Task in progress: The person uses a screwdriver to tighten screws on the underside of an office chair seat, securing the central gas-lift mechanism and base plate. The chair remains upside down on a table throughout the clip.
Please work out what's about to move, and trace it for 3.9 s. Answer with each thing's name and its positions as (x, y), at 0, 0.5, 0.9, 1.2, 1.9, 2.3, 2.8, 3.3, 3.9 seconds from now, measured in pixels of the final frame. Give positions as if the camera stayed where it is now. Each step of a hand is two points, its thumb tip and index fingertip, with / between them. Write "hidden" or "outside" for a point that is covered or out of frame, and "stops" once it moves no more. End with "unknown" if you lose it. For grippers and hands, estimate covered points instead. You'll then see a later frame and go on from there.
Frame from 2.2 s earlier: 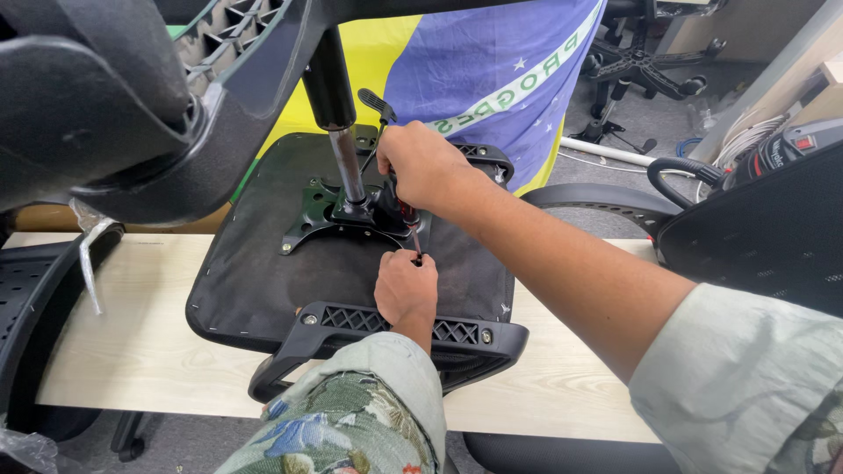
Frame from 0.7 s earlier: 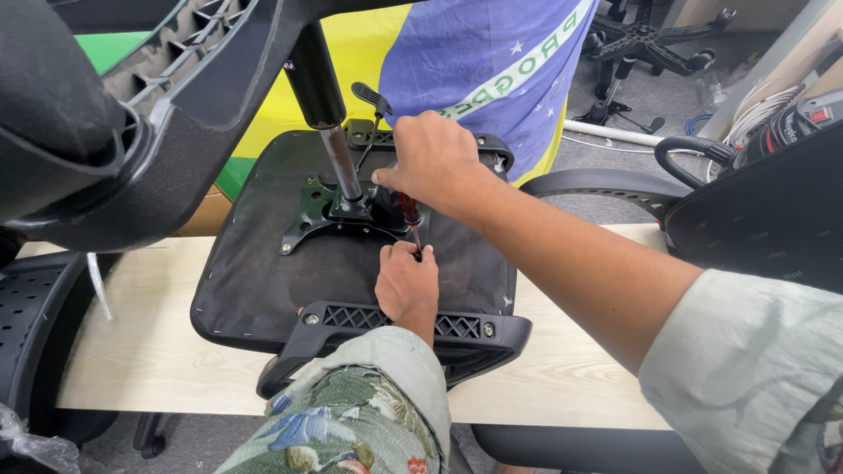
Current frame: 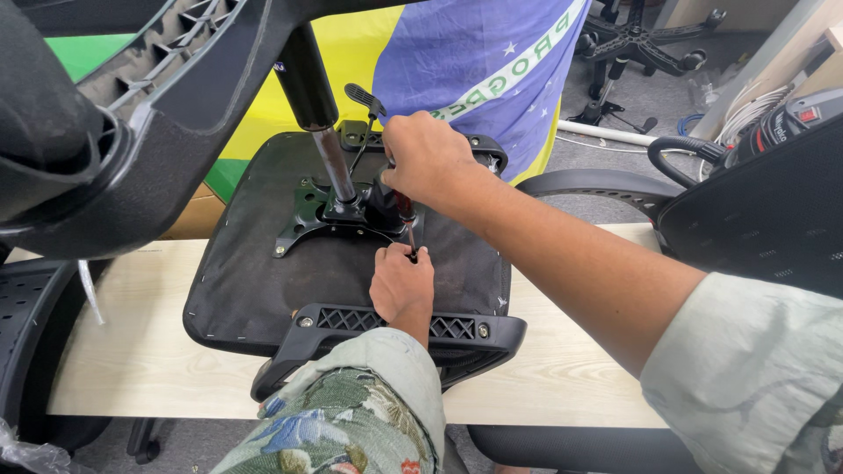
red and black screwdriver: (406, 211) (405, 212) (411, 207) (411, 208) (408, 212) (407, 211) (413, 216) (403, 213) (395, 197)
right hand: (392, 180)/(398, 159) (392, 178)/(392, 156) (405, 175)/(411, 158) (389, 179)/(420, 150) (403, 178)/(404, 161) (377, 181)/(412, 158) (386, 168)/(415, 149) (385, 189)/(403, 167) (391, 196)/(376, 158)

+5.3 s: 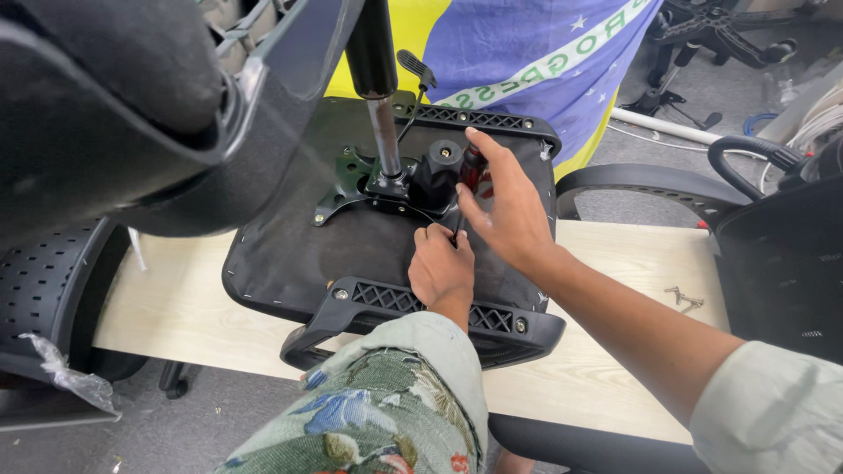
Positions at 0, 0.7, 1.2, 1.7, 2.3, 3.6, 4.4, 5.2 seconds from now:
right hand: (460, 195)/(472, 133) (467, 206)/(484, 141) (462, 197)/(471, 133) (471, 178)/(463, 130) (463, 204)/(457, 123) (470, 186)/(472, 131) (475, 159)/(498, 143) (459, 178)/(467, 144)

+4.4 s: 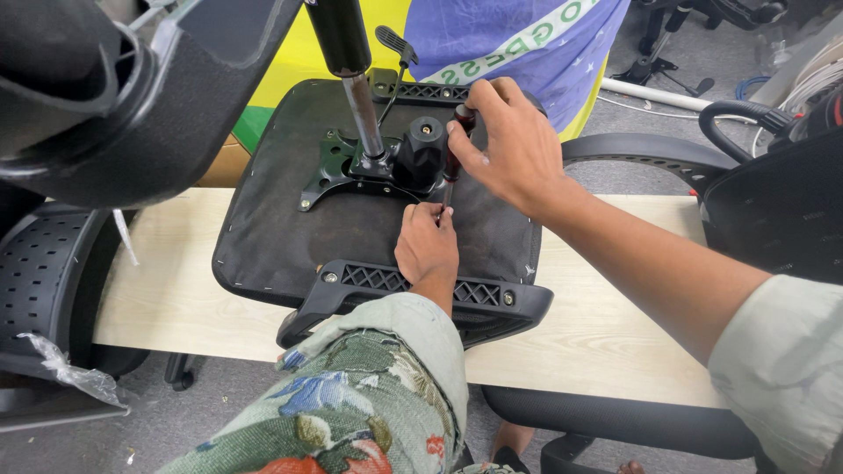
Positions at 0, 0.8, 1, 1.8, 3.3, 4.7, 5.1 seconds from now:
red and black screwdriver: (454, 155) (445, 163) (447, 165) (452, 154) (442, 156) (444, 169) (446, 165)
left hand: (448, 210)/(440, 213) (451, 216)/(431, 208) (452, 214)/(434, 210) (447, 211)/(441, 213) (449, 215)/(437, 214) (448, 217)/(420, 202) (447, 218)/(429, 210)
right hand: (453, 128)/(475, 109) (438, 149)/(444, 113) (436, 150)/(461, 124) (452, 173)/(445, 87) (443, 186)/(445, 98) (438, 146)/(456, 113) (438, 134)/(471, 123)

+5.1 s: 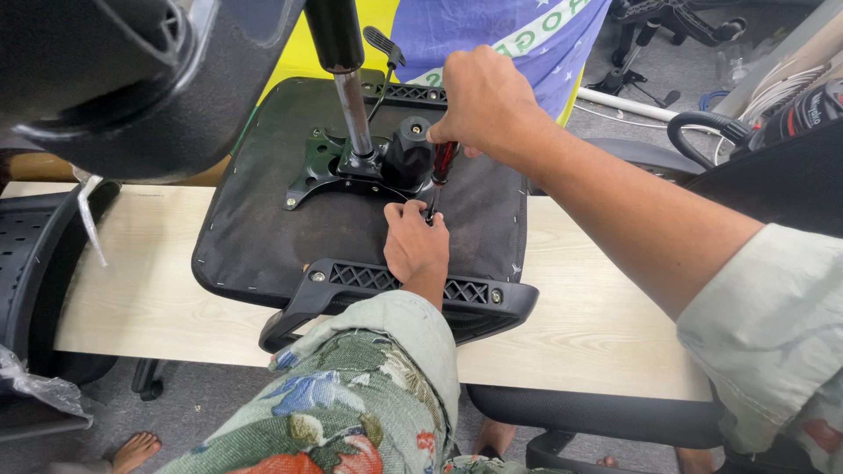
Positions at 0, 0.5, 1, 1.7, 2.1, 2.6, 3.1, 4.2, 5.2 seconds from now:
red and black screwdriver: (443, 163) (431, 173) (436, 172) (430, 182) (425, 168) (428, 168) (430, 177) (430, 184) (443, 189)
left hand: (439, 217)/(421, 209) (434, 211)/(428, 217) (436, 213)/(427, 220) (434, 216)/(423, 215) (431, 218)/(425, 224) (433, 217)/(427, 223) (441, 231)/(422, 213) (492, 322)/(461, 287) (494, 327)/(458, 291)
right hand: (435, 132)/(468, 123) (421, 160)/(430, 134) (455, 188)/(433, 174) (432, 176)/(441, 169) (445, 165)/(425, 161) (442, 176)/(436, 164) (443, 182)/(457, 169) (438, 187)/(428, 169) (458, 195)/(451, 180)

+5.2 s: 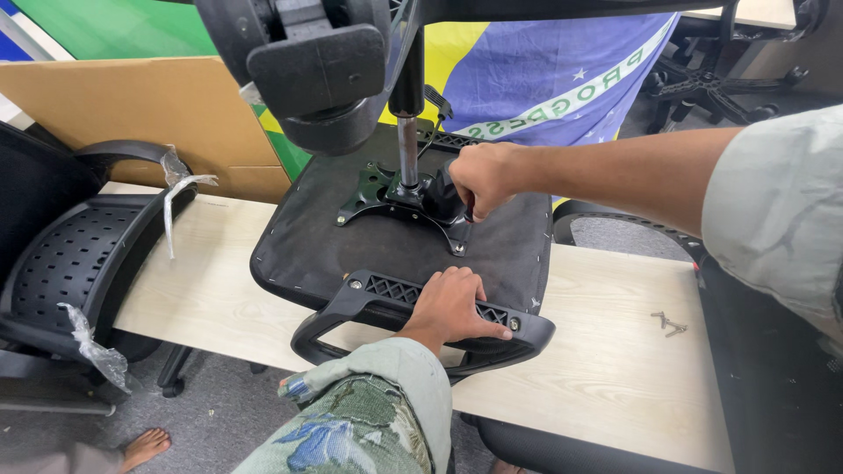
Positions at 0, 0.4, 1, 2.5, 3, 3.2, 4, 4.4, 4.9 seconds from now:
left hand: (507, 341)/(477, 306) (505, 338)/(475, 304) (505, 339)/(477, 306) (471, 336)/(470, 303) (479, 332)/(476, 301) stops
right hand: (483, 219)/(478, 206) (483, 222)/(482, 210) (474, 217)/(479, 208) (467, 223)/(477, 211) (470, 218)/(478, 209) (502, 210)/(489, 190) (479, 218)/(476, 209) (482, 218)/(493, 214) (478, 212)/(493, 205)

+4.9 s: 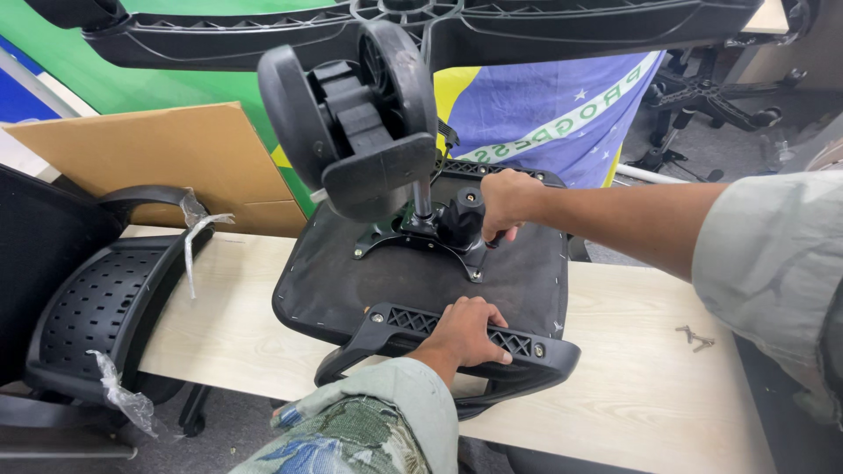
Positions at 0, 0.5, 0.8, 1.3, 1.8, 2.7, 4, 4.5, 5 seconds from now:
red and black screwdriver: (494, 240) (496, 240) (490, 247) (474, 250) (637, 342) (753, 360) (728, 378) (732, 420) (734, 418)
small metal screw: hidden hidden hidden hidden hidden hidden (678, 341) (679, 373) (675, 368)
left hand: (506, 362)/(500, 329) (509, 364)/(502, 333) (513, 359)/(505, 326) (522, 348)/(502, 330) (513, 330)/(501, 324) (511, 333)/(496, 330) (518, 335)/(500, 335) (516, 333)/(501, 335) (517, 325)/(500, 331)
right hand: (492, 240)/(507, 232) (508, 248)/(511, 239) (501, 249)/(510, 230) (492, 252)/(491, 245) (650, 348)/(643, 356) (774, 365)/(766, 375) (743, 385)/(742, 395) (755, 428)/(748, 436) (757, 433)/(753, 443)

